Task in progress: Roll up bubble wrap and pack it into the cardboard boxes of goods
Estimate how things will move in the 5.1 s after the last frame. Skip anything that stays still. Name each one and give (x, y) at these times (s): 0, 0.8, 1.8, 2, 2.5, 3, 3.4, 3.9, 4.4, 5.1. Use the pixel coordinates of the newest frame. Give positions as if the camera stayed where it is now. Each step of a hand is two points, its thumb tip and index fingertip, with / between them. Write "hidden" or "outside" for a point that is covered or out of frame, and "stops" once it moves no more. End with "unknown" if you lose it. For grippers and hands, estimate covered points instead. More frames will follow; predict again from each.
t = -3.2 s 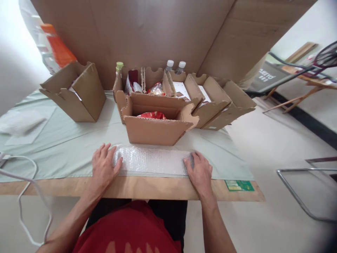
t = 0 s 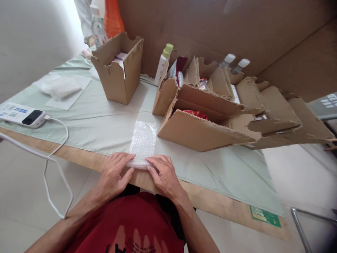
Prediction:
long bubble wrap strip: (142, 146) (140, 145) (139, 157) (151, 165) (252, 167) (219, 128) (224, 132) stops
cardboard box of red snack bags: (201, 122) (201, 122) (201, 122) (201, 122) (201, 122) (201, 122) (201, 122) (206, 133) (210, 121) (144, 132)
left hand: (132, 165)/(135, 155) (133, 150)/(135, 142) (137, 161)/(136, 147) (145, 169)/(147, 153) (184, 151)/(195, 125) (183, 135)/(192, 124) (172, 136)/(156, 112) (184, 140)/(175, 121) (175, 137)/(162, 114) (116, 130)/(114, 116)
right hand: (148, 164)/(143, 158) (145, 162)/(142, 151) (145, 164)/(145, 157) (155, 175)/(156, 161) (266, 168)/(269, 162) (227, 124)/(223, 124) (284, 124)/(281, 112) (220, 154)/(217, 151) (227, 159)/(222, 153) (175, 174)/(176, 157)

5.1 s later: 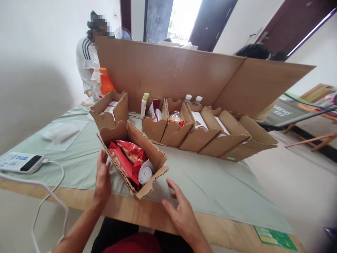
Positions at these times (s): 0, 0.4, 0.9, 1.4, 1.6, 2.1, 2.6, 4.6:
cardboard box of red snack bags: (131, 160) (134, 149) (127, 136) (131, 117) stops
cardboard box of white and purple cartons: (111, 110) (111, 110) (111, 110) (111, 110) (111, 110) (111, 110) (105, 121) hidden
bubble wrap sheet: (61, 131) (61, 131) (61, 131) (61, 131) (61, 131) (61, 131) (61, 131) (69, 127)
left hand: (106, 162)/(105, 150) (118, 159)/(118, 147) (109, 142)/(114, 139) (132, 147)/(131, 137) (135, 152)/(133, 141) (103, 179)/(106, 172) (89, 178)/(84, 168) (69, 137)/(66, 129)
right hand: (164, 198)/(164, 180) (141, 178)/(139, 176) (135, 162)/(136, 158) (139, 154)/(135, 153) (139, 153)/(135, 153) (119, 133)/(118, 121) (104, 131)/(100, 135) unknown

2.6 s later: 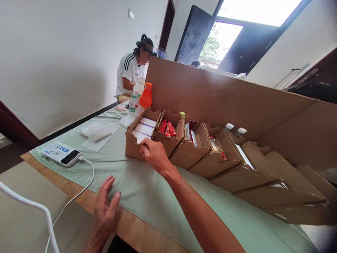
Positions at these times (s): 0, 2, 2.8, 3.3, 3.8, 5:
cardboard box of white and purple cartons: (143, 135) hidden (242, 202) (241, 198) stops
bubble wrap sheet: (97, 131) (108, 132) (159, 194) (163, 190) (151, 195) (209, 250)
left hand: (117, 192)/(114, 179) (107, 142)/(105, 134) (200, 208)/(198, 181) (156, 194)/(156, 182) (143, 189)/(138, 183) (175, 217)/(175, 199)

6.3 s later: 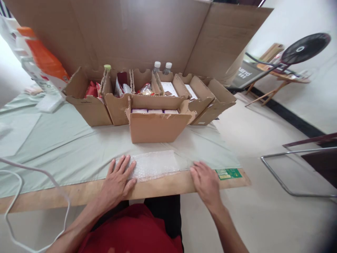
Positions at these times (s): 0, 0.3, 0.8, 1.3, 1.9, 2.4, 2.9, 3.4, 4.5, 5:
bubble wrap sheet: (152, 164) (145, 166) (148, 154) (154, 165) (159, 165) (149, 170) (156, 174) (172, 101) (165, 107) (163, 108)
left hand: (133, 176)/(135, 163) (119, 162)/(120, 152) (111, 159)/(112, 161) (122, 170)/(131, 166) (138, 174)/(142, 162) (119, 170)/(111, 154) (126, 173)/(128, 171) (127, 100)/(126, 103) unknown
right hand: (190, 168)/(186, 164) (172, 157)/(166, 148) (184, 156)/(177, 155) (182, 166)/(174, 158) (186, 175)/(186, 169) (183, 179)/(181, 177) (184, 173)/(186, 170) (209, 108)/(209, 110) (174, 127)/(174, 119) (207, 109)/(207, 101)

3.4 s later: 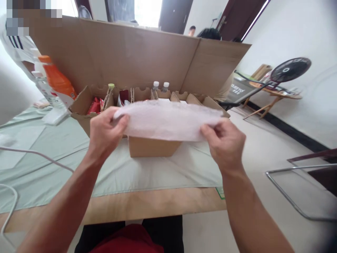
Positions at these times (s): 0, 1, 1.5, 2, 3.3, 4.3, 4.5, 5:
cardboard box of white and purple cartons: (155, 144) (155, 144) (155, 144) (157, 135) (124, 134) (17, 144) (36, 129) (61, 113)
bubble wrap sheet: (167, 121) (162, 124) (159, 126) stops
right hand: (201, 127)/(202, 129) (170, 144)/(171, 135) (200, 128)/(201, 120) (184, 131)/(183, 123) (162, 141)/(169, 124) (42, 140)/(59, 122) (64, 146)/(72, 133) (89, 155)/(84, 150)

